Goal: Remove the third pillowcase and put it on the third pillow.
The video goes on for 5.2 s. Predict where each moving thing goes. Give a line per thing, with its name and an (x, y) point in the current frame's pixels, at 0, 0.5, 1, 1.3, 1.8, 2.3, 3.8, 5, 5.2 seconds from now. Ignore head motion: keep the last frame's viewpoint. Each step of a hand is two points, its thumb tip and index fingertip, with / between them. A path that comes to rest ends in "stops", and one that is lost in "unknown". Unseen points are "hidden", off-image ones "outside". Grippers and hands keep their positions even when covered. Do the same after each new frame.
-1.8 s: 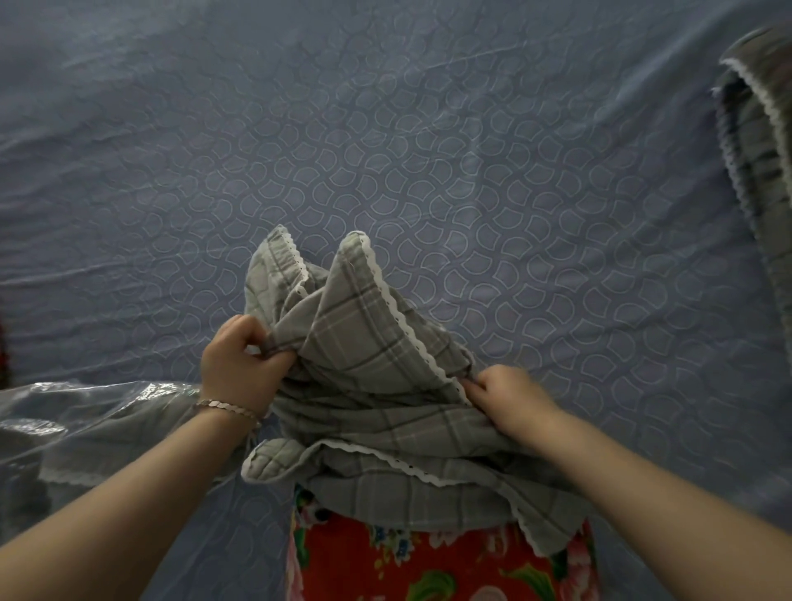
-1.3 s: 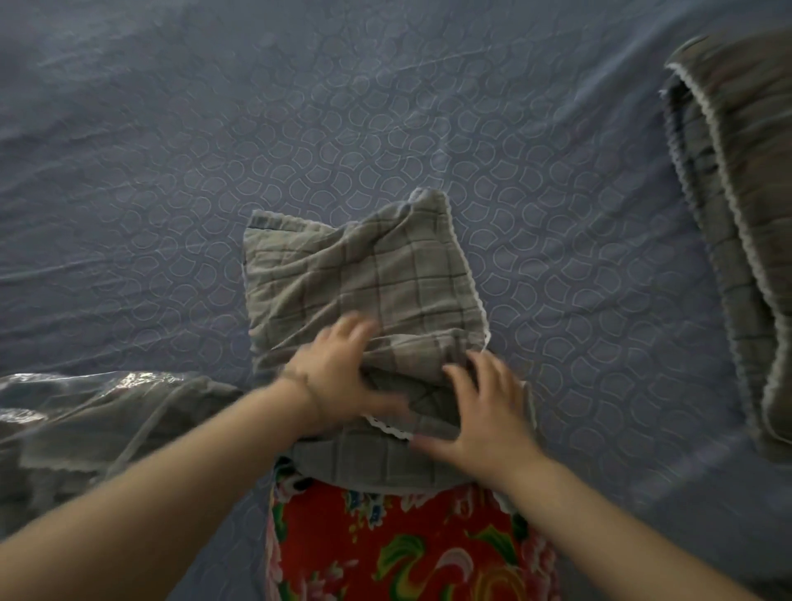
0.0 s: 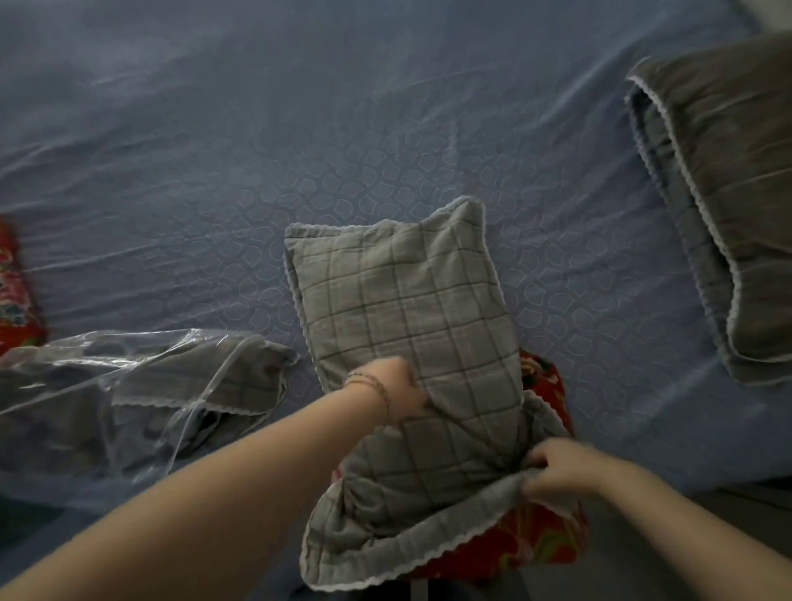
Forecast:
gray checked pillowcase with lace trim: (415, 359) (441, 343) outside (405, 180) (394, 196) (402, 201) (420, 228) (382, 227) (379, 219)
red floral pillow: (520, 527) (531, 347) (640, 172) (443, 311) (418, 353) (430, 328) (478, 394) (471, 337) (451, 330)
left hand: (433, 388)/(415, 387) (444, 274)/(432, 273) (381, 82)/(381, 65) (262, 254)/(270, 251) (394, 248)/(389, 253) (328, 302)/(334, 294) (516, 319)/(498, 331) (379, 457)/(380, 442) (443, 506)/(451, 471)
right hand: (503, 489)/(511, 471) (518, 357)/(523, 352) (494, 177)/(512, 156) (316, 347)/(322, 342) (423, 265)/(442, 250) (498, 264)/(504, 252) (469, 319)/(476, 279) (477, 241)/(516, 214) (449, 229)/(493, 198)

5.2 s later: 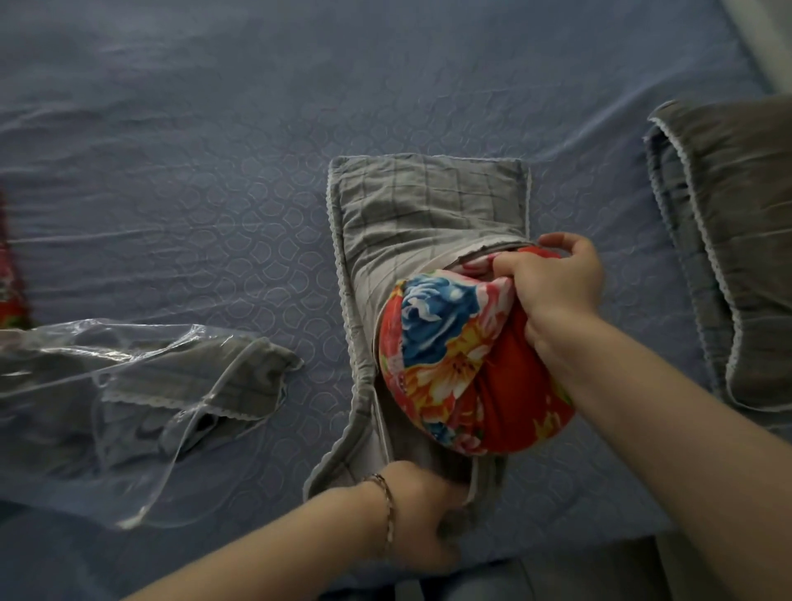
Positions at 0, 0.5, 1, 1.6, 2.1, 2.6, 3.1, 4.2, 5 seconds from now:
gray checked pillowcase with lace trim: (415, 242) (423, 284) (419, 292) (415, 294) (415, 296) (428, 296) (445, 295) (451, 297) (444, 300)
red floral pillow: (470, 359) (419, 410) (429, 395) (418, 411) (410, 411) (410, 411) (406, 402) (419, 409) (426, 419)
left hand: (461, 552)/(463, 508) (358, 476)/(382, 462) (313, 464)/(326, 451) (289, 447)/(308, 448) (303, 443)/(295, 456) (351, 431)/(327, 451) (494, 400)/(489, 380) (521, 417)/(527, 407) (551, 483)/(534, 465)
right hand: (489, 262)/(536, 234) (437, 364)/(440, 351) (363, 429)/(404, 379) (299, 445)/(304, 449) (351, 502)/(361, 497) (492, 528)/(498, 505) (551, 456)/(546, 467) (552, 458)/(547, 467) (553, 459)/(552, 471)

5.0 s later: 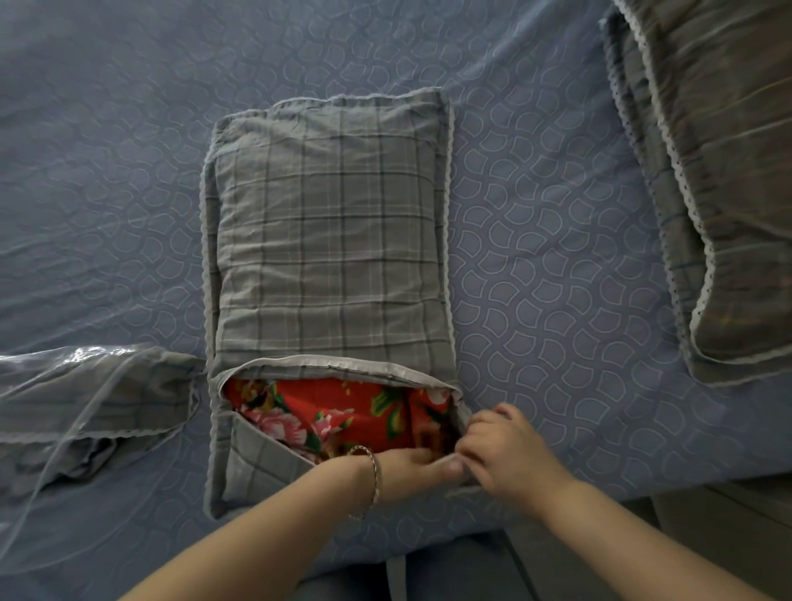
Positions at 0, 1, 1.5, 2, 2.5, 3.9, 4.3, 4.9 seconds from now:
gray checked pillowcase with lace trim: (330, 283) (334, 277) (337, 279) (335, 289) (289, 307) (68, 385) hidden hidden
red floral pillow: (337, 413) (311, 411) (272, 414) (272, 414) (272, 414) hidden hidden hidden
left hand: (454, 479)/(450, 453) (415, 395)/(396, 390) (450, 380)/(438, 376) (380, 386)/(375, 385) (362, 420)/(348, 413) (113, 320)/(108, 374) unknown
right hand: (454, 454)/(460, 463) (449, 389)/(442, 397) (450, 384)/(440, 395) (470, 386)/(468, 388) (352, 431)/(345, 426) (373, 354)/(385, 370) unknown

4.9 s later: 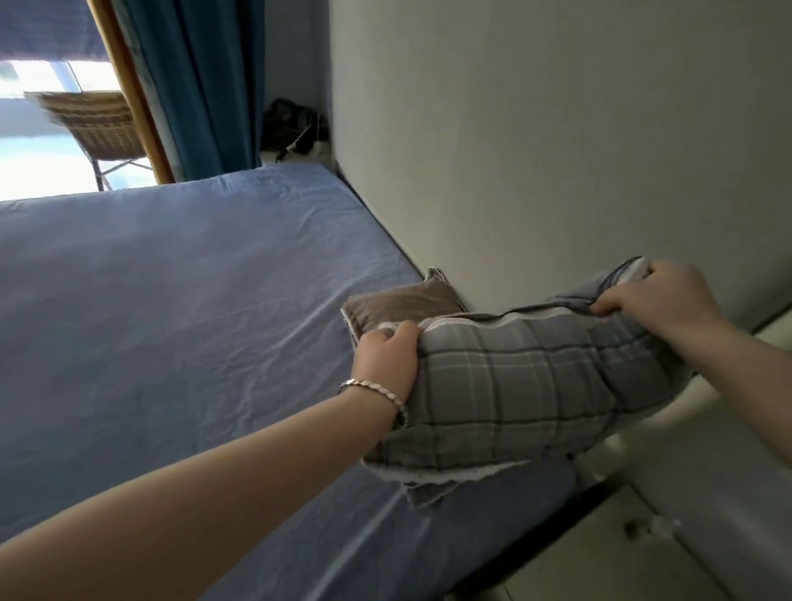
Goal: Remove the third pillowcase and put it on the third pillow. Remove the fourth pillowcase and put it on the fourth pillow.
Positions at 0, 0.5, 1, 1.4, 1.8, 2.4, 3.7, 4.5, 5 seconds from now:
gray checked pillowcase with lace trim: (520, 384) (497, 281) (463, 297) (477, 284) (454, 297) (433, 303) outside stops
left hand: (409, 322)/(407, 347) (408, 244)/(413, 256) (438, 353)/(414, 376) (424, 314)/(405, 329) (445, 322)/(428, 302) (418, 287)/(407, 273) (314, 414)/(307, 426) outside outside
right hand: (586, 303)/(611, 296) (513, 236)/(518, 238) (478, 332)/(501, 341) (501, 303)/(511, 312) (446, 326)/(451, 307) (422, 285)/(417, 272) (340, 395)/(341, 400) outside outside

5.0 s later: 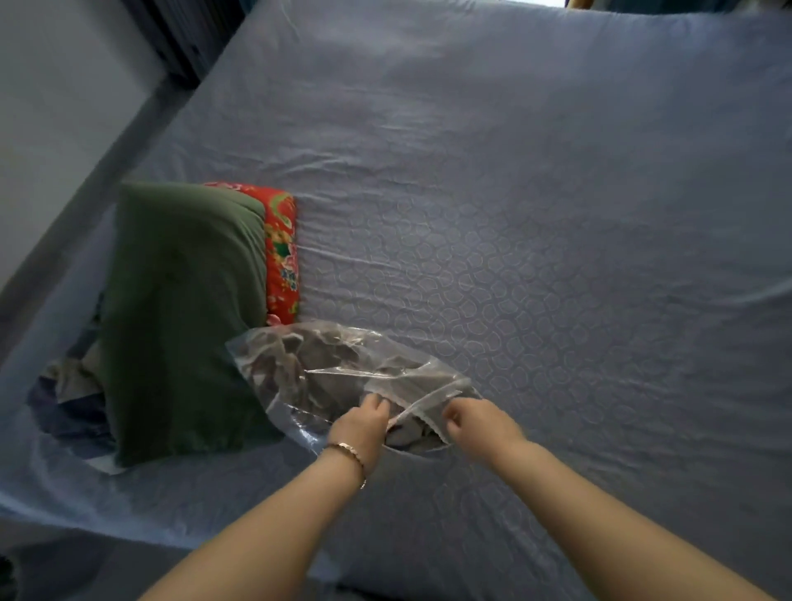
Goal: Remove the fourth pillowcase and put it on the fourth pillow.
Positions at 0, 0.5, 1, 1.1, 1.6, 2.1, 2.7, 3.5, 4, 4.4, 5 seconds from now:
clear plastic bag with linens: (346, 382) (346, 385) (346, 379) (350, 384) (352, 374) (366, 258) stops
gray pillowcase with blue stripes: (418, 399) (413, 399) (415, 412) (423, 410) (522, 324) (503, 336) (447, 384) (453, 379) (506, 464) (485, 447) (369, 432)
left hand: (366, 425)/(383, 394) (347, 396)/(350, 392) (322, 354)/(323, 352) (330, 347)/(321, 334) (300, 297)/(302, 296) (439, 281)/(415, 307) (494, 377)/(534, 371) (464, 354)/(486, 336) (473, 429)/(481, 414) (410, 433)/(382, 425) (381, 366)/(428, 355)
right hand: (451, 416)/(447, 420) (387, 420)/(394, 414) (347, 427)/(369, 376) (385, 442)/(396, 369) (746, 242)/(733, 221) (568, 342)/(577, 330) (480, 433)/(558, 323) (559, 329)/(510, 375) (535, 436)/(496, 430) (606, 430)/(581, 402) (354, 480)/(354, 446)

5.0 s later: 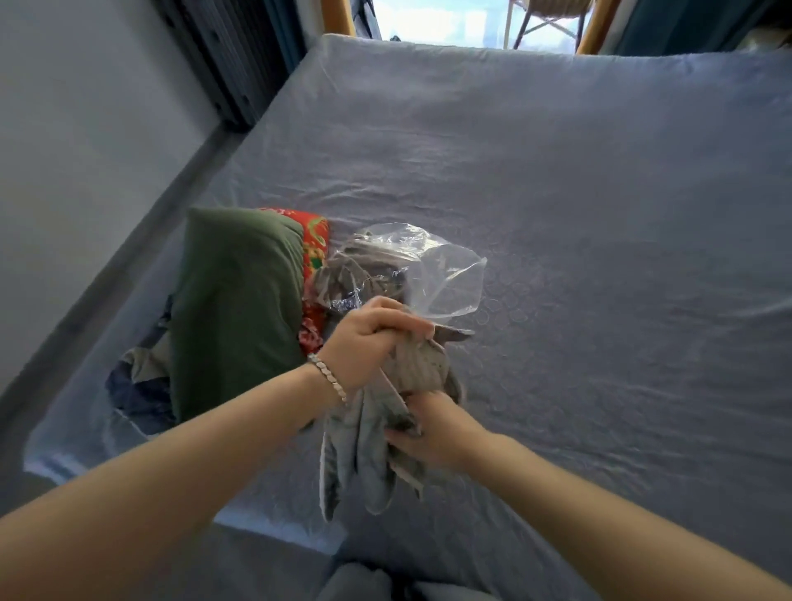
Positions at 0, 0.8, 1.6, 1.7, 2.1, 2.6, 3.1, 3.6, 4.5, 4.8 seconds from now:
gray pillowcase with blue stripes: (390, 409) (258, 349) (366, 378) (429, 408) (547, 479) (567, 474) (494, 401) (467, 383) (570, 341) (575, 366)
olive green pillow: (238, 310) (218, 266) (362, 278) (428, 307) (556, 386) (573, 380) (687, 349) (563, 434) (625, 420) (618, 432)
left hand: (399, 331)/(434, 320) (220, 293)/(207, 294) (339, 351)/(330, 347) (397, 375)/(394, 371) (541, 429)/(539, 430) (550, 421)/(545, 427) (477, 325)/(478, 329) (491, 349)/(545, 316) (515, 409)/(507, 390) (553, 365)/(531, 346)
right hand: (378, 429)/(378, 407) (245, 268)/(300, 262) (399, 323)/(402, 307) (470, 345)/(474, 328) (572, 364)/(596, 406) (588, 406)/(634, 402) (711, 380)/(717, 312) (627, 486)/(591, 404) (664, 432)/(702, 394) (646, 455)/(657, 397)

